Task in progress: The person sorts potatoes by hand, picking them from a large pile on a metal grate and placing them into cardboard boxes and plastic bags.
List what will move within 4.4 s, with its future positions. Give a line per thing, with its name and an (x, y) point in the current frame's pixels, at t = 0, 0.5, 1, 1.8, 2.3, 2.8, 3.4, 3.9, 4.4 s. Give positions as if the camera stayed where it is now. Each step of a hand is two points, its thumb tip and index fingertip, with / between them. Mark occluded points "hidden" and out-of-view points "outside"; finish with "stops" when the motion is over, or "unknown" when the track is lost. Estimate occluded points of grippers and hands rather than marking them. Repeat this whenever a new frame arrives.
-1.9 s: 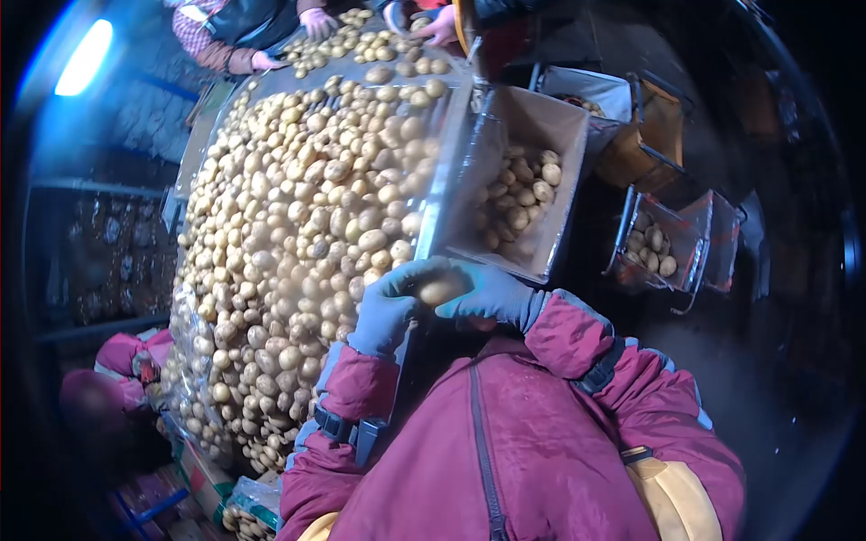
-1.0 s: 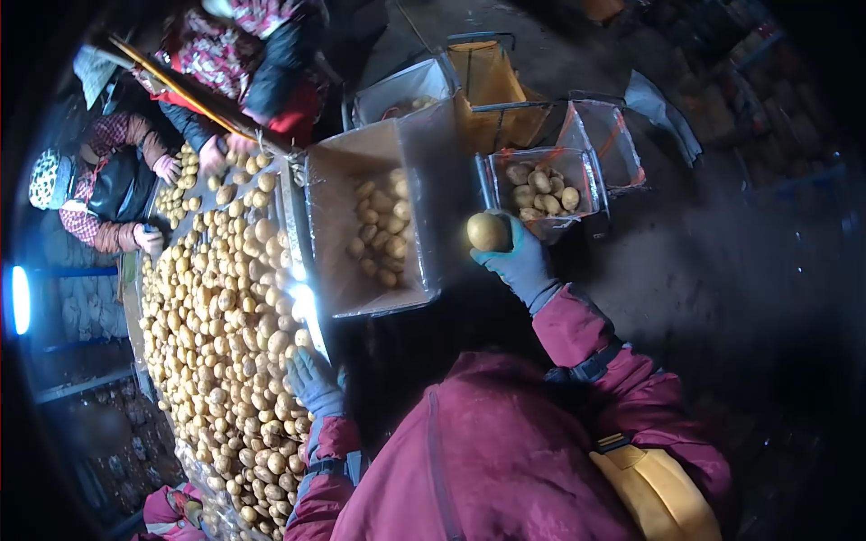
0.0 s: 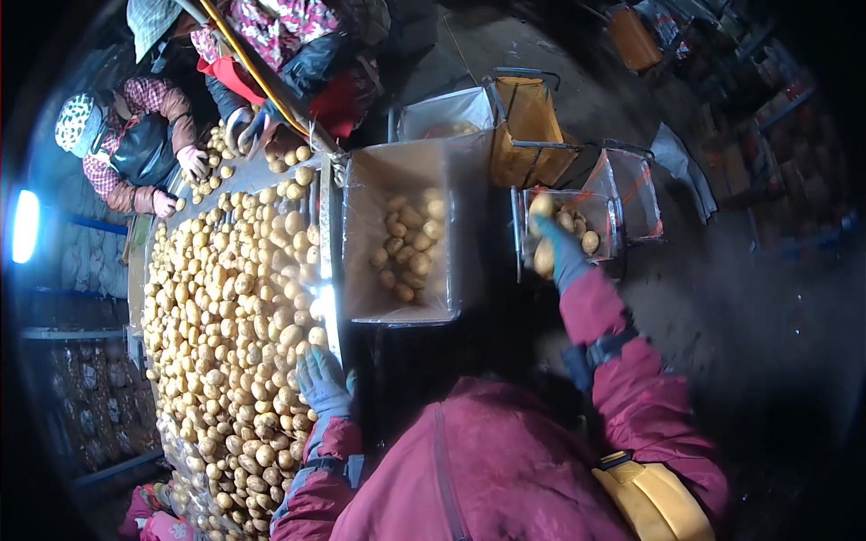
oblong tan potato: (545, 256) (493, 295) (332, 389) (313, 357) (329, 370) (360, 381) (608, 245) (390, 293) hidden
left hand: (351, 374)/(313, 348) (351, 373)/(311, 348) (306, 409)/(263, 395) (249, 347)/(227, 334) (261, 335)/(248, 319) (333, 383)/(316, 358) (287, 393)/(265, 383) (305, 390)/(269, 381) (299, 394)/(263, 382)
right hand: (538, 212)/(530, 216) (475, 262)/(464, 272) (305, 385)/(306, 388) (294, 357)/(290, 358) (298, 356)/(303, 369) (324, 365)/(324, 379) (612, 215)/(599, 217) (365, 270)/(365, 278) (274, 261)/(275, 244)

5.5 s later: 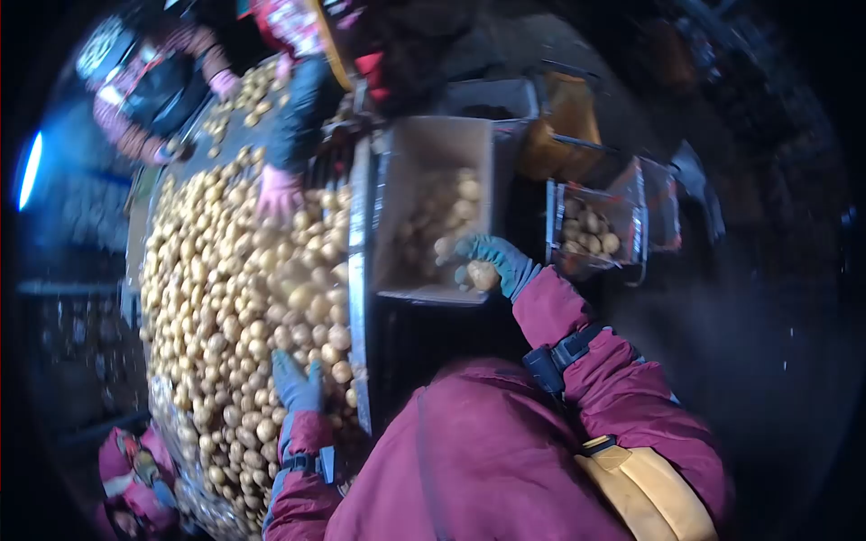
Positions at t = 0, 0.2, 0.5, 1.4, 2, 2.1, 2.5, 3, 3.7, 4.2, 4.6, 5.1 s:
oblong tan potato: (482, 275) (574, 274) (622, 261) (328, 389) (307, 386) (296, 390) (279, 385) (293, 379) hidden hidden hidden hidden
small pale potato: (445, 249) (552, 240) hidden hidden hidden hidden hidden hidden hidden hidden hidden hidden
large scuffed brown potato: hidden hidden hidden hidden hidden hidden hidden hidden (308, 446) (325, 406) (329, 394) (315, 374)
left hand: (316, 362)/(278, 349) (313, 363)/(279, 348) (311, 362)/(278, 348) (305, 438)/(264, 439) (279, 386)/(244, 380) (274, 394)/(251, 387) (259, 437)/(228, 426) (259, 442)/(236, 430) (264, 428)/(243, 415) (281, 450)/(261, 439) (237, 417)/(214, 410) (211, 399)/(204, 389)
right hand: (461, 245)/(447, 248) (570, 234)/(556, 229) (624, 226)/(608, 224) (301, 384)/(314, 401) (283, 375)/(297, 393) (271, 376)/(284, 395) (257, 364)/(263, 388) (296, 399)/(279, 374) (290, 344)/(291, 341) (283, 408)/(287, 420) (288, 390)/(294, 401) (270, 363)/(280, 392)

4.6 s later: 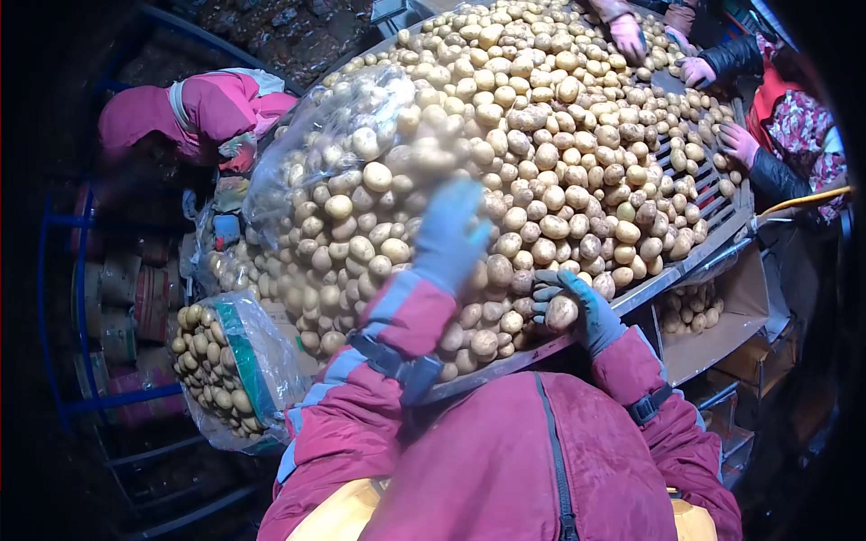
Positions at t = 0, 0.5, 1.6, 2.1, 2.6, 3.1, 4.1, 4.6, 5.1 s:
large scuffed brown potato: (562, 312) (592, 298) (717, 446) hidden hidden hidden hidden hidden hidden
blemished tan potato: hidden (476, 171) (654, 354) (658, 340) (574, 213) hidden hidden hidden hidden
large brownish potato: hidden hidden hidden hidden hidden (423, 178) (467, 256) (529, 290) (532, 327)
left hand: (480, 218)/(469, 182) (485, 174)/(481, 156) (675, 336)/(670, 349) (670, 327)/(673, 338) (428, 229)/(423, 214) (435, 194)/(411, 172) (447, 252)/(430, 223) (342, 291)/(321, 271) (429, 341)/(411, 309)
right hand: (564, 276)/(538, 279) (608, 255)/(564, 271) (740, 434)/(731, 422) (704, 356)/(684, 344) (582, 213)/(575, 201) (506, 219)/(493, 216) (473, 222)/(447, 237) (526, 259)/(502, 274) (526, 299)/(506, 309)

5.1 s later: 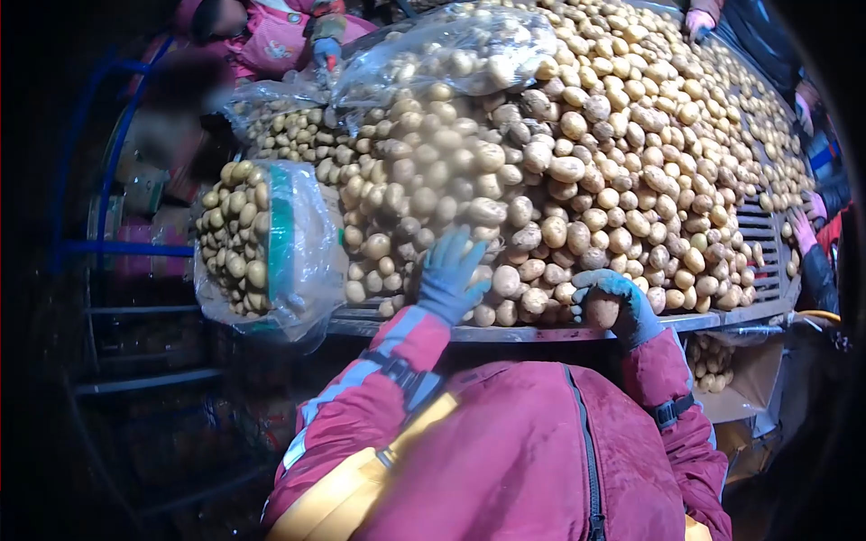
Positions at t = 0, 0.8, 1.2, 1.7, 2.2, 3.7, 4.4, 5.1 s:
large brownish potato: (601, 310) (600, 337) (591, 333) (649, 369) (675, 406) (634, 512) hidden hidden
large pale potato: (377, 246) (375, 246) (474, 245) (632, 290) (710, 379) hidden hidden hidden
left hand: (487, 286)/(484, 246) (373, 236)/(370, 228) (444, 233)/(472, 211) (628, 234)/(654, 269) (699, 357)/(705, 346) (609, 314)/(637, 298) (603, 313)/(627, 290) (647, 230)/(654, 169)
right hand: (607, 280)/(581, 282) (604, 305)/(580, 305) (584, 294)/(559, 298) (661, 331)/(635, 322) (695, 379)/(683, 359) (657, 507)/(649, 499) (688, 498)/(685, 491) (751, 308)/(747, 298)

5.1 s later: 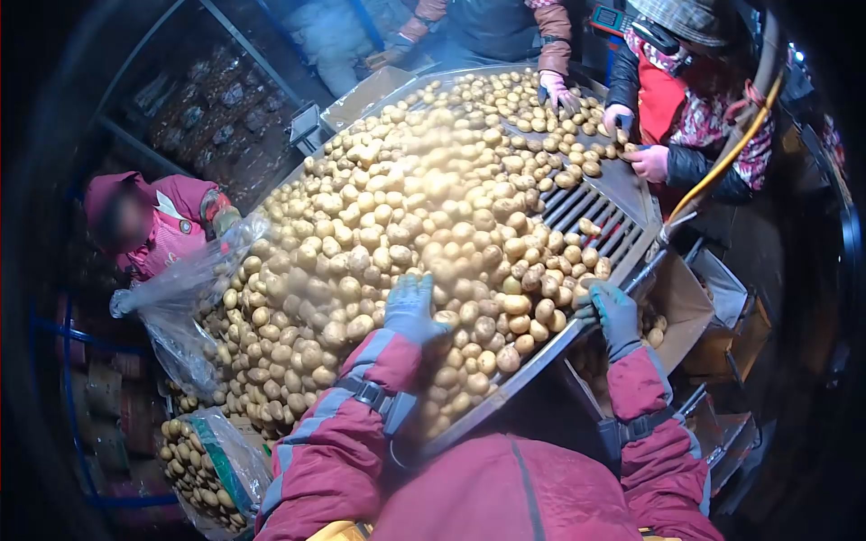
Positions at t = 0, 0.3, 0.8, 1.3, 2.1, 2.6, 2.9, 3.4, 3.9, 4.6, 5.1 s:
left hand: (451, 322)/(424, 272) (465, 303)/(443, 253) (519, 234)/(501, 202) (373, 185)/(350, 180) (496, 203)/(475, 188) (340, 272)/(304, 258) (383, 238)/(342, 220) (475, 261)/(452, 229) (426, 255)/(404, 239) (391, 223)/(375, 226) (352, 218)/(376, 217)
right hand: (596, 289)/(589, 283) (581, 263)/(592, 242) (582, 258)/(588, 240) (584, 255)/(588, 239) (583, 260)/(588, 242) stops

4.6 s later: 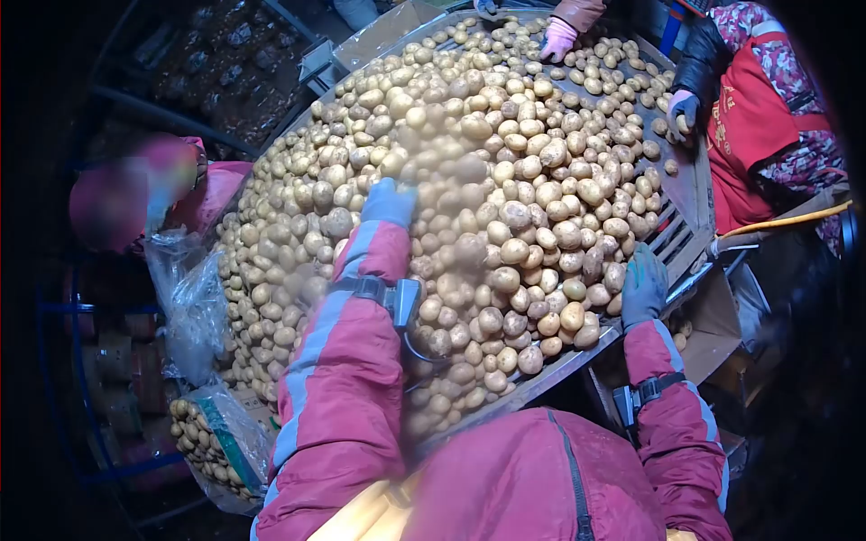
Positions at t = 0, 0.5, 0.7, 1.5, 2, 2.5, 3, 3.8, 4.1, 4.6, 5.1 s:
round tan potato: hidden hidden hidden hidden hidden hidden hidden (448, 310) (451, 344) (601, 378) (695, 485)
small yellow potato: hidden hidden hidden hidden hidden hidden hidden (469, 284) (465, 321) (615, 358) (709, 483)
left hand: (411, 189)/(393, 190) (361, 200)/(393, 196) (424, 205)/(437, 203) (517, 218)/(526, 204) (474, 289)/(488, 280) (517, 239)/(520, 230) (523, 252)/(518, 236) (450, 268)/(477, 252) (434, 300)/(475, 290) (602, 391)/(610, 374) (646, 450)/(646, 438)
right hand: (632, 265)/(639, 247) (632, 267)/(639, 249) (632, 266)/(638, 253) (632, 266)/(638, 252) (633, 266)/(639, 252) (632, 267)/(639, 253) (633, 266)/(640, 251) (631, 265)/(637, 249) (609, 297)/(616, 271) (574, 390)/(599, 350) (705, 476)/(709, 470)

